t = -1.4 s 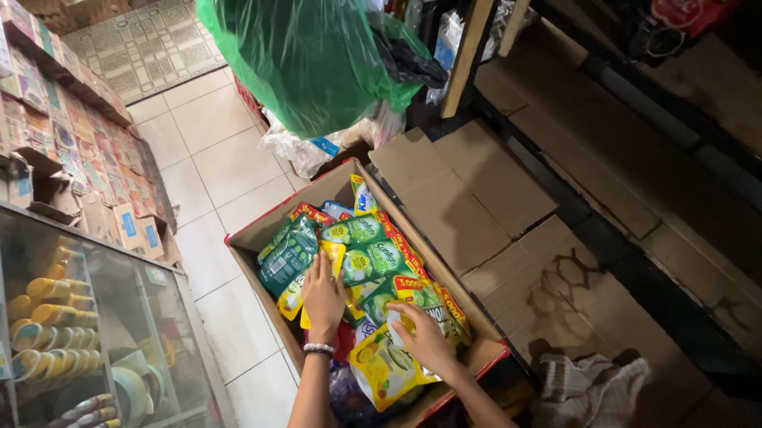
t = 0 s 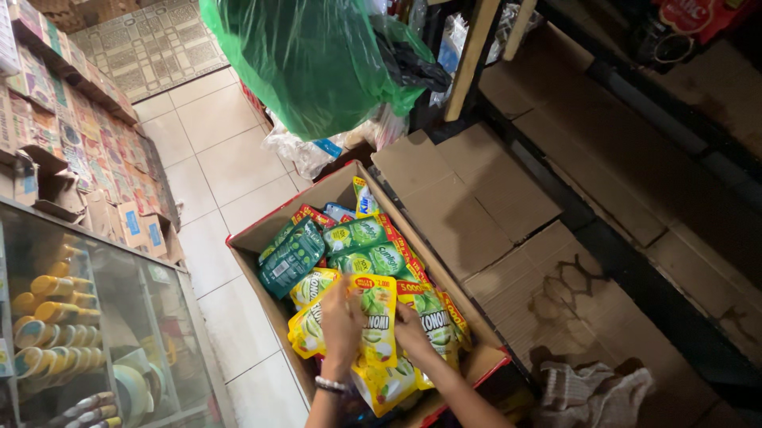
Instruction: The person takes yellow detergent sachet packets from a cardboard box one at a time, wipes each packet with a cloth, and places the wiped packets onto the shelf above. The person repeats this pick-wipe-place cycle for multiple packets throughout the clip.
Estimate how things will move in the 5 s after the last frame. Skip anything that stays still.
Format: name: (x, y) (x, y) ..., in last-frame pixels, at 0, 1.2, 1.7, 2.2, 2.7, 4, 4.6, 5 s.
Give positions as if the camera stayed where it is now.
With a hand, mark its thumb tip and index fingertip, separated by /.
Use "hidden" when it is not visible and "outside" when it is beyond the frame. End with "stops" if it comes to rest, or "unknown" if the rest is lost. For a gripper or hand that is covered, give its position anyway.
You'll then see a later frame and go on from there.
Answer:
bunch of small yellow Ekonomi detergent sachets: (357, 319) (387, 313) (436, 309) (498, 322) (505, 330) (548, 341) (559, 347) (562, 347)
off-white wiping cloth: (592, 395) (592, 395) (592, 395) (592, 395) (592, 395) (592, 395) outside outside
left hand: (355, 290)/(347, 277) (372, 299)/(372, 292) (419, 291)/(415, 285) (489, 283)/(482, 280) (499, 274)/(491, 276) (558, 353)/(553, 350) (559, 357)/(550, 342) (535, 355)/(546, 342)
right hand: (380, 317)/(377, 307) (397, 316)/(396, 294) (481, 304)/(431, 291) (486, 334)/(480, 294) (551, 366)/(506, 337) (592, 361)/(575, 361) outside outside

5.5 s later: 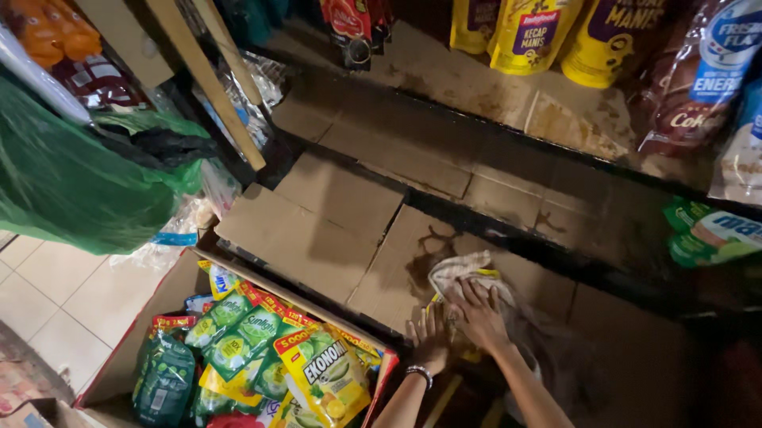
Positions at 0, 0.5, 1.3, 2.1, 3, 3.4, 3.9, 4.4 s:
bunch of small yellow Ekonomi detergent sachets: (464, 309) (465, 304) (468, 291) (468, 294) (465, 292) (450, 306) (455, 316) (448, 317)
off-white wiping cloth: (494, 307) (483, 308) (472, 313) (482, 318) (483, 317) (478, 302) (475, 292) (482, 301)
left hand: (455, 324)/(441, 293) (462, 342)/(441, 306) (467, 353)/(473, 335) (466, 331)/(449, 296) (455, 337)/(446, 303) (452, 326)/(449, 288) (473, 351)/(429, 304) (432, 336)/(431, 307)
right hand: (452, 305)/(451, 283) (438, 317)/(440, 293) (498, 297)/(500, 288) (458, 318)/(468, 292) (462, 336)/(466, 305) (458, 300)/(470, 277) (443, 285)/(457, 260) (439, 304)/(445, 285)

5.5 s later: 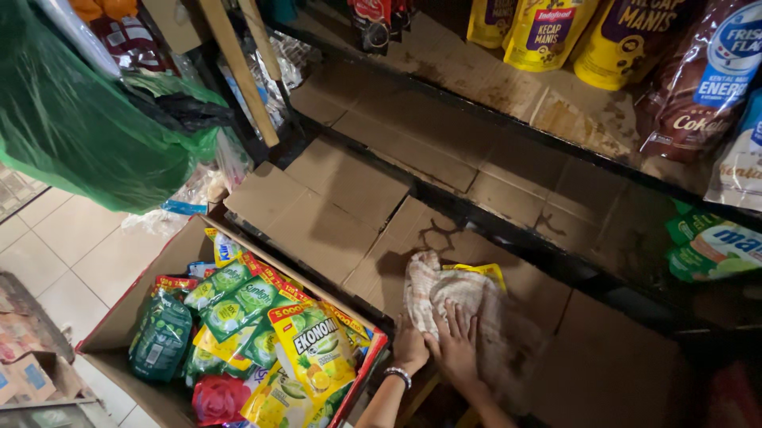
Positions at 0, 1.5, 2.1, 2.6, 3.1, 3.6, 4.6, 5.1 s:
bunch of small yellow Ekonomi detergent sachets: (467, 291) (468, 291) (461, 297) (445, 293) (441, 298) (454, 296) stops
off-white wiping cloth: (467, 309) (464, 321) (514, 317) (501, 296) (490, 286) (510, 308) (525, 310) (492, 358)
left hand: (429, 332)/(417, 307) (422, 312)/(413, 298) (426, 303)/(425, 289) (448, 319)/(453, 287) (445, 334)/(448, 296) (469, 338)/(445, 289) (468, 340)/(443, 290) (458, 343)/(445, 289)
right hand: (426, 335)/(435, 309) (432, 343)/(433, 317) (551, 315)/(553, 303) (466, 285)/(472, 264) (456, 295)/(446, 274) (485, 315)/(495, 296) (510, 295)/(517, 287) (501, 344)/(506, 349)

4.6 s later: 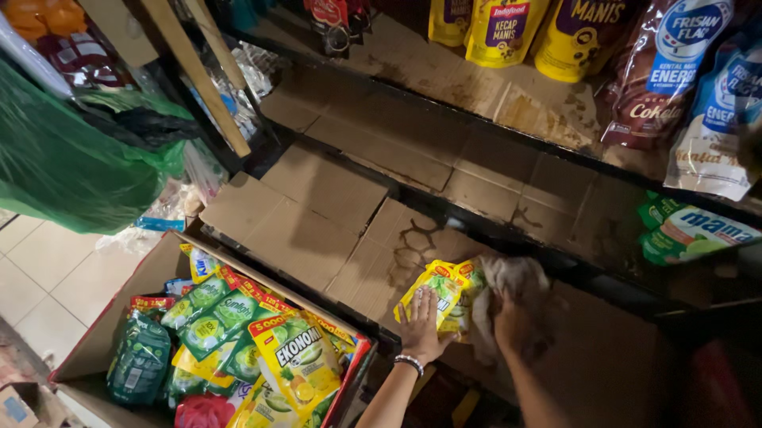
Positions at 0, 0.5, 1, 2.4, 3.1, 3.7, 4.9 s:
bunch of small yellow Ekonomi detergent sachets: (443, 297) (444, 298) (450, 302) (455, 278) (434, 288) (431, 288) (427, 285)
off-white wiping cloth: (512, 303) (483, 353) (526, 347) (524, 345) (482, 296) (482, 278) (464, 276)
left hand: (457, 337)/(430, 289) (448, 341)/(432, 288) (449, 277)/(433, 244) (450, 308)/(466, 303) (436, 353)/(445, 338) (446, 357)/(448, 346) (445, 362)/(443, 337)
right hand: (496, 290)/(503, 281) (490, 339)/(496, 343) (476, 319)/(486, 301) (470, 338)/(505, 310) (436, 317)/(441, 286) (439, 278)/(447, 252) (433, 310)/(433, 285)

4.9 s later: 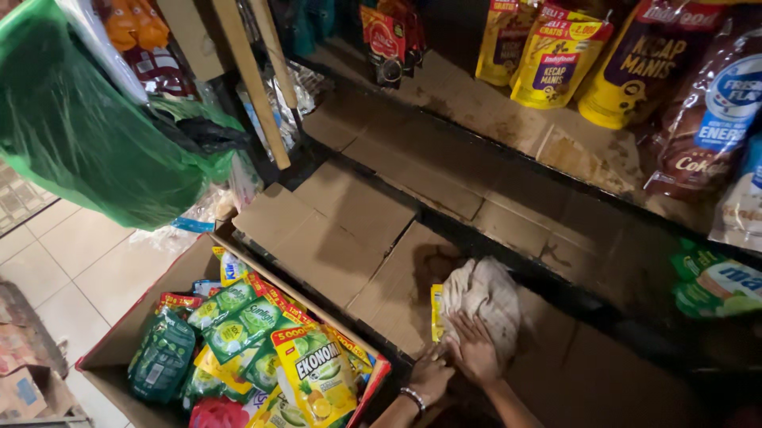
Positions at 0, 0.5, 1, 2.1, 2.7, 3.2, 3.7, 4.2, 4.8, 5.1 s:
bunch of small yellow Ekonomi detergent sachets: (443, 311) (452, 316) (444, 306) (460, 314) (448, 316) (442, 314) (442, 315) (445, 316) stops
off-white wiping cloth: (482, 307) (500, 313) (492, 324) (533, 325) (511, 310) (497, 301) (502, 303) (503, 306) (516, 305) (512, 308)
left hand: (455, 393)/(454, 367) (432, 355)/(428, 324) (432, 353)/(435, 331) (459, 372)/(459, 351) (469, 374)/(472, 349) (475, 376)/(477, 352) (479, 376)/(474, 353) (476, 374)/(468, 336) (473, 374)/(483, 342) (453, 370)/(462, 354)
right hand: (448, 338)/(450, 312) (497, 326)/(484, 338) (441, 357)/(439, 329) (530, 325)/(524, 317) (477, 299)/(486, 286) (454, 281)/(456, 277) (453, 297)/(458, 280) (461, 286)/(472, 273) (540, 285)/(532, 295) (488, 308)/(502, 308)

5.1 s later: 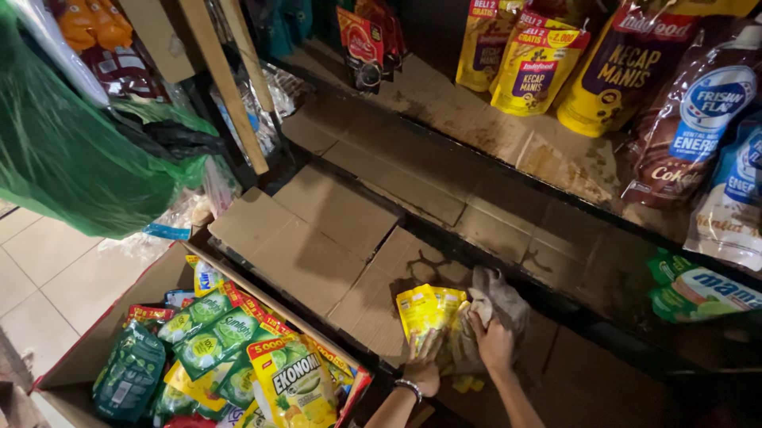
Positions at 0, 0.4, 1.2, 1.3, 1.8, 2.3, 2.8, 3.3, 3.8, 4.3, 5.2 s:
bunch of small yellow Ekonomi detergent sachets: (433, 321) (433, 318) (429, 316) (427, 315) (431, 318) (450, 327) (449, 327) (457, 331) stops
off-white wiping cloth: (495, 311) (496, 315) (500, 326) (499, 326) (498, 334) (550, 372) stops
left hand: (437, 375)/(446, 358) (436, 369)/(443, 350) (438, 379)/(420, 324) (439, 377)/(420, 322) (448, 376)/(422, 320) (430, 334)/(405, 303) (422, 298)/(421, 298) (440, 305)/(435, 297) (445, 317)/(439, 308) (450, 329)/(442, 308) (444, 313)/(446, 316)
right hand: (471, 312)/(485, 312) (480, 315)/(491, 303) (451, 333)/(462, 307) (440, 340)/(453, 313) (447, 381)/(446, 354) (503, 383)/(517, 367) (478, 338)/(486, 324) (481, 323)/(486, 313) (457, 330)/(471, 325) (478, 327)/(474, 325) (497, 326)/(494, 335)

